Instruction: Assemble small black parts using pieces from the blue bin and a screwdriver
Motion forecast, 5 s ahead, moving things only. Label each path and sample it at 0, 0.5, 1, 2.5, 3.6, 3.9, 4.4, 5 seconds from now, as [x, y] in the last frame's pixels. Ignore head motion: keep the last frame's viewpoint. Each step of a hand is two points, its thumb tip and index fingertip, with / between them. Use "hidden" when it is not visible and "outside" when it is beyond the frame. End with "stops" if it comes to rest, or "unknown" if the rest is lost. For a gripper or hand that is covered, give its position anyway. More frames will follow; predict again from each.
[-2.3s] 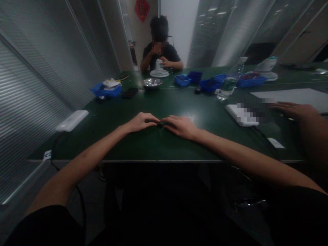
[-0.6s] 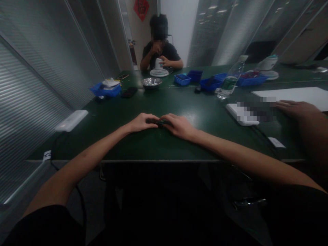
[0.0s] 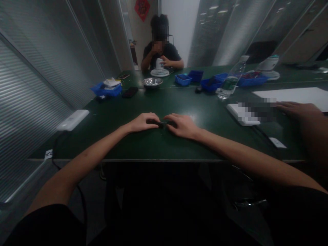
small black plastic part: [157, 124] [155, 123] [124, 108] hidden [140, 112] [154, 120] [155, 121] [157, 122]
left hand: [157, 127]/[161, 124] [155, 124]/[158, 122] [125, 110]/[125, 108] [119, 107]/[118, 107] [142, 115]/[144, 111] [154, 123]/[159, 117] [155, 124]/[159, 117] [158, 126]/[163, 120]

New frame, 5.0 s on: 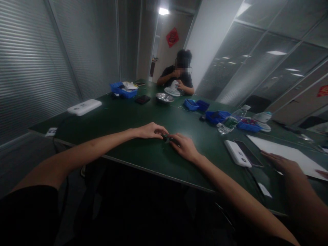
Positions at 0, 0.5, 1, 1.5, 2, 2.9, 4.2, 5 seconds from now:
right hand: [172, 143]/[167, 138] [172, 141]/[169, 137] [172, 142]/[168, 137] [172, 142]/[168, 137] [172, 143]/[168, 138] [172, 143]/[168, 138] [171, 143]/[167, 138] [175, 138]/[174, 134]

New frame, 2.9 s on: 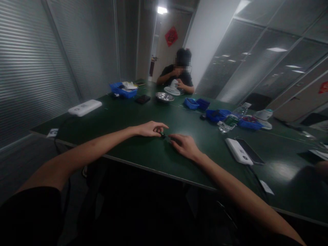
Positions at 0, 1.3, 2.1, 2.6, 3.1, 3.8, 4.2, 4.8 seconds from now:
small black plastic part: [162, 134] [164, 136] [163, 133] [143, 111] [129, 108] stops
left hand: [161, 137]/[168, 130] [163, 141]/[171, 133] [163, 136]/[164, 134] [144, 113]/[143, 112] [131, 109]/[130, 106] [158, 136]/[160, 136] [151, 118]/[151, 117] [130, 109]/[131, 108]
right hand: [172, 142]/[169, 137] [171, 142]/[167, 137] [176, 137]/[175, 133] stops

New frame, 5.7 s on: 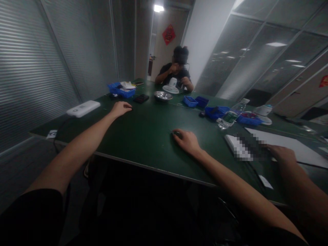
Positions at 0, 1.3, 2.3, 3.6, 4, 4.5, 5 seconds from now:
small black plastic part: [129, 109] [157, 130] [160, 133] [161, 134] [147, 119] [131, 109] [127, 107]
small dark screwdriver: [177, 134] [172, 137] [171, 137] [177, 133] stops
left hand: [132, 110]/[132, 108] [159, 135]/[161, 133] [161, 137]/[164, 135] [162, 138]/[167, 137] [149, 122]/[152, 121] [134, 112]/[135, 110] [132, 110]/[133, 106]
right hand: [175, 136]/[173, 132] [170, 140]/[167, 134] [170, 140]/[167, 135] [175, 134]/[174, 131] stops

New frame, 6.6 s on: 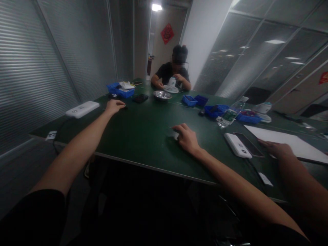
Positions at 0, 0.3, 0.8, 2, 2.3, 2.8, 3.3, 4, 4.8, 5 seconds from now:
small black plastic part: [124, 107] [124, 108] [123, 107] [158, 130] [160, 132] [160, 132] [160, 132] [154, 124] [124, 107] [124, 108]
left hand: [125, 107]/[125, 105] [125, 108]/[125, 106] [126, 108]/[125, 107] [159, 133]/[161, 131] [160, 135]/[162, 133] [160, 135]/[165, 130] [160, 135]/[166, 128] [154, 126]/[159, 125] [125, 108]/[125, 106] [118, 108]/[121, 106]
right hand: [181, 136]/[173, 129] [181, 136]/[173, 129] [182, 137]/[173, 130] [174, 139]/[167, 131] [174, 140]/[167, 131] [175, 138]/[168, 130] [176, 136]/[172, 130] stops

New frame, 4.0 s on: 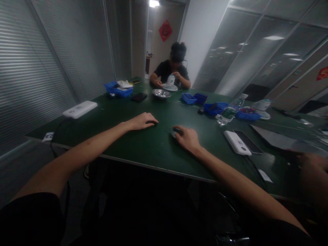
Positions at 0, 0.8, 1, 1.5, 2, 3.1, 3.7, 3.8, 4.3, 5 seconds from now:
small black plastic part: [153, 123] [122, 106] [122, 107] [122, 107] [122, 107] [123, 107] [130, 108] [137, 110] [158, 128] [158, 130]
small dark screwdriver: [177, 131] [176, 131] [176, 131] [177, 131] [176, 131] [176, 132] [176, 132] [175, 132] [171, 135] [171, 135]
left hand: [154, 125]/[159, 124] [123, 108]/[124, 105] [117, 108]/[119, 105] [116, 104]/[116, 105] [124, 105]/[124, 104] [127, 108]/[125, 107] [134, 110]/[134, 108] [140, 113]/[141, 110] [157, 131]/[162, 127] [158, 133]/[162, 130]
right hand: [177, 134]/[174, 128] [176, 134]/[173, 129] [176, 134]/[173, 129] [176, 134]/[173, 129] [176, 134]/[173, 129] [176, 135]/[173, 129] [176, 135]/[172, 130] [175, 136]/[172, 130] [171, 138]/[167, 131] [171, 137]/[167, 131]

